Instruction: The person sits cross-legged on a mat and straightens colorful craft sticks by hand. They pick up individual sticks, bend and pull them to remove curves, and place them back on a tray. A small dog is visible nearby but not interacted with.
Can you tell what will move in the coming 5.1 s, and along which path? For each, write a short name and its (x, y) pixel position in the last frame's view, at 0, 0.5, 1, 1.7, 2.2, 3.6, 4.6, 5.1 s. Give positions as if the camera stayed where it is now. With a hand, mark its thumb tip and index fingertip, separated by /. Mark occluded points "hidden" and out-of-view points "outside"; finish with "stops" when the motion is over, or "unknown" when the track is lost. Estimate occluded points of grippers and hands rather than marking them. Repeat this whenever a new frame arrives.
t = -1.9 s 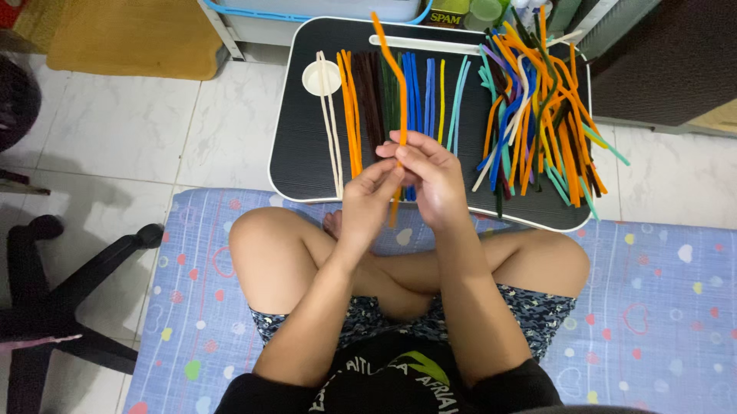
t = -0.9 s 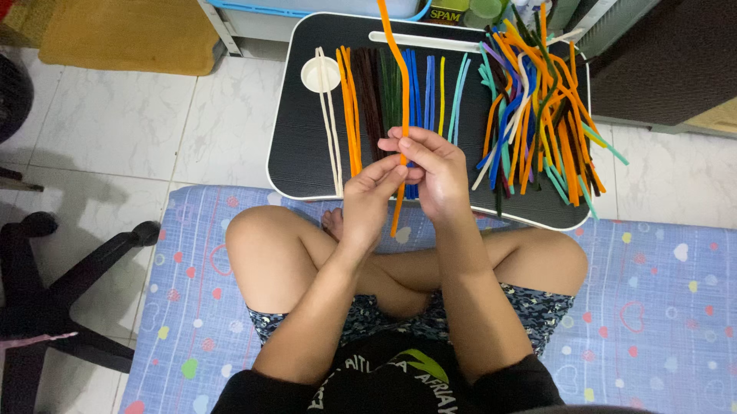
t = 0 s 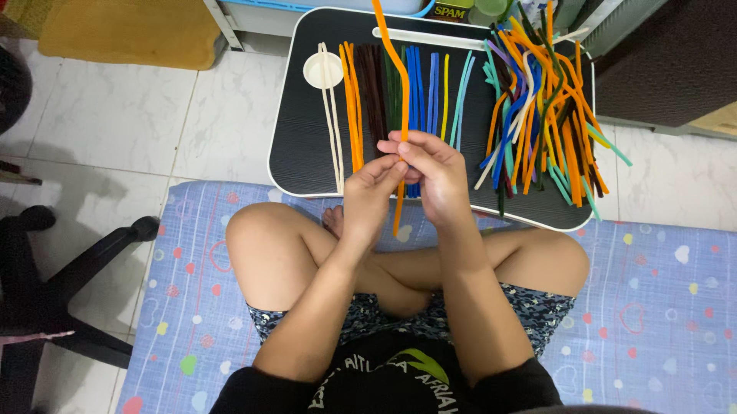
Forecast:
orange pipe cleaner: (405, 122) (413, 126) (413, 125) (417, 128) (422, 134) (415, 144) (418, 143) (415, 150)
right hand: (406, 146)/(396, 134) (415, 141)/(406, 131) (429, 137)/(408, 133) (414, 150)/(404, 136) (418, 140)/(411, 130) (418, 142)/(411, 132) (420, 153)/(408, 138) (419, 143)/(411, 134)

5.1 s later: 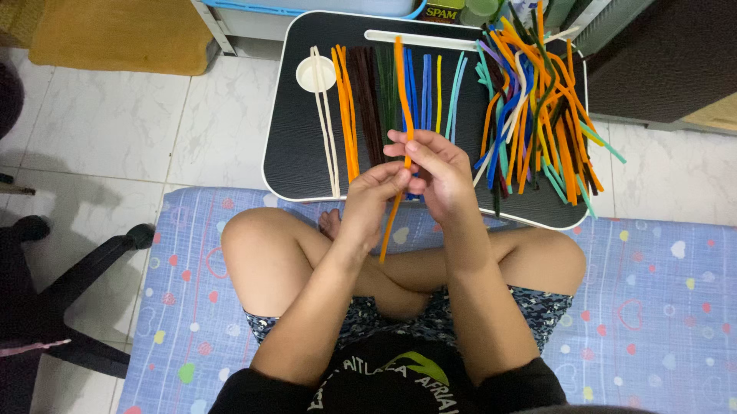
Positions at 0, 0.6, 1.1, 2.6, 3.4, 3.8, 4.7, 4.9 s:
orange pipe cleaner: (409, 152) (409, 149) (410, 160) (409, 165) (406, 167) stops

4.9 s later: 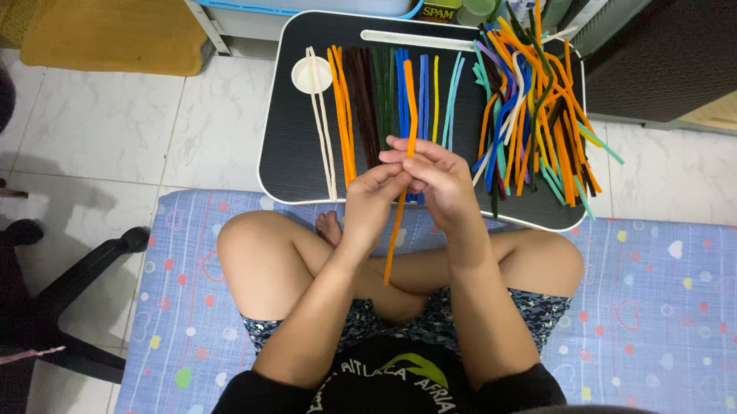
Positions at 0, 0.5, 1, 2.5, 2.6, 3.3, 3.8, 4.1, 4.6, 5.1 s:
orange pipe cleaner: (407, 173) (405, 172) (406, 175) (410, 185) (409, 186) (417, 197) (428, 202) (443, 205) (466, 211) (477, 213)
left hand: (406, 172)/(416, 165) (403, 173)/(412, 169) (408, 175)/(410, 163) (411, 174)/(413, 164) (412, 175)/(414, 164) (421, 178)/(427, 169) (434, 181)/(439, 175) (449, 186)/(454, 181) (475, 191)/(481, 186) (487, 197)/(493, 194)
right hand: (408, 157)/(394, 141) (411, 155)/(395, 139) (416, 147)/(405, 134) (419, 148)/(415, 138) (420, 148)/(412, 136) (430, 144)/(425, 134) (449, 146)/(441, 135) (469, 148)/(463, 137) (510, 146)/(501, 139) (533, 147)/(525, 139)

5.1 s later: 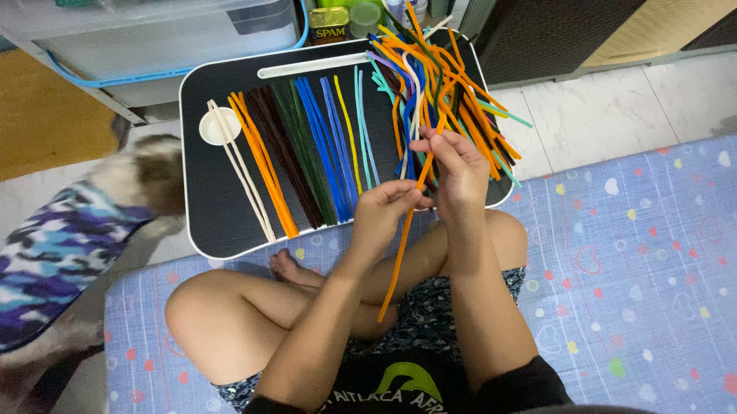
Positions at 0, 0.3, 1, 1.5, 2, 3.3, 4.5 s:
orange pipe cleaner: (411, 210) (417, 211) (429, 214) (425, 213) (395, 215) (312, 220) (329, 219)
left hand: (415, 192)/(422, 187) (422, 194)/(429, 188) (434, 198)/(442, 193) (429, 190)/(437, 186) (400, 189)/(405, 177) (299, 197)/(309, 189) (321, 192)/(331, 186)
right hand: (437, 136)/(430, 130) (448, 130)/(442, 124) (468, 128)/(462, 120) (473, 134)/(446, 133) (402, 148)/(390, 141) (280, 151)/(269, 141) (304, 129)/(297, 126)

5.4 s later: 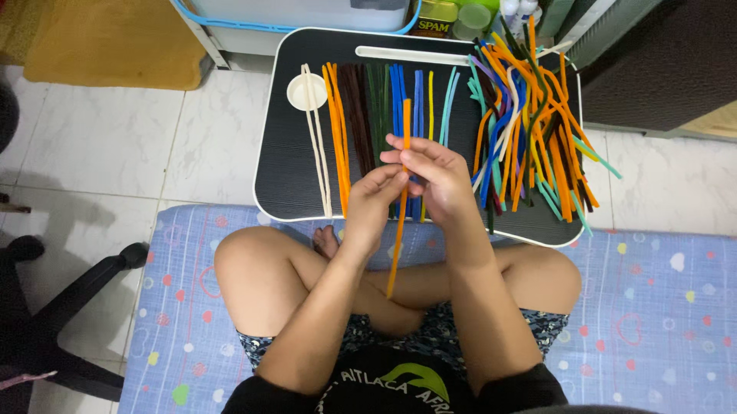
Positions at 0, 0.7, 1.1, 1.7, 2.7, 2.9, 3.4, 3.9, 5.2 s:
orange pipe cleaner: (403, 199) (407, 207) (408, 204) (409, 210) (408, 212) (409, 213) (411, 213) (406, 204) (408, 122)
left hand: (403, 174)/(413, 171) (412, 182)/(417, 168) (412, 180)/(418, 171) (413, 187)/(419, 178) (416, 188)/(420, 177) (416, 188)/(422, 180) (417, 194)/(423, 187) (408, 173)/(418, 166) (400, 186)/(410, 180)
right hand: (407, 152)/(395, 141) (419, 146)/(406, 137) (424, 139)/(412, 133) (431, 122)/(421, 115) (433, 132)/(421, 132) (434, 132)/(422, 129) (437, 123)/(427, 124) (430, 150)/(412, 145) (412, 156)/(404, 147)

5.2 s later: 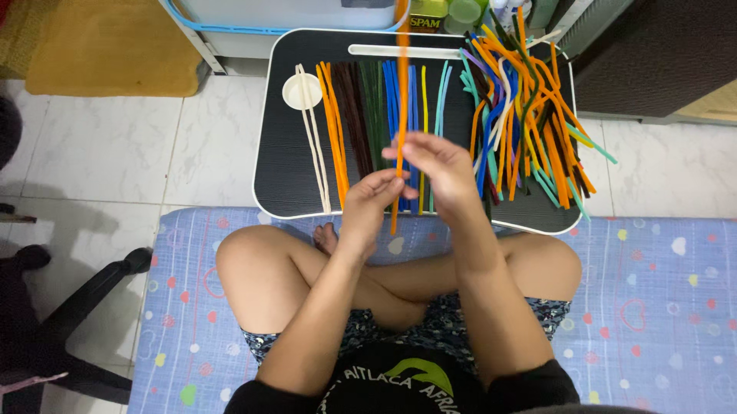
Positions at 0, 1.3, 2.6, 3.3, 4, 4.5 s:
orange pipe cleaner: (403, 115) (424, 113) (417, 117) (408, 124) (413, 133) (414, 140)

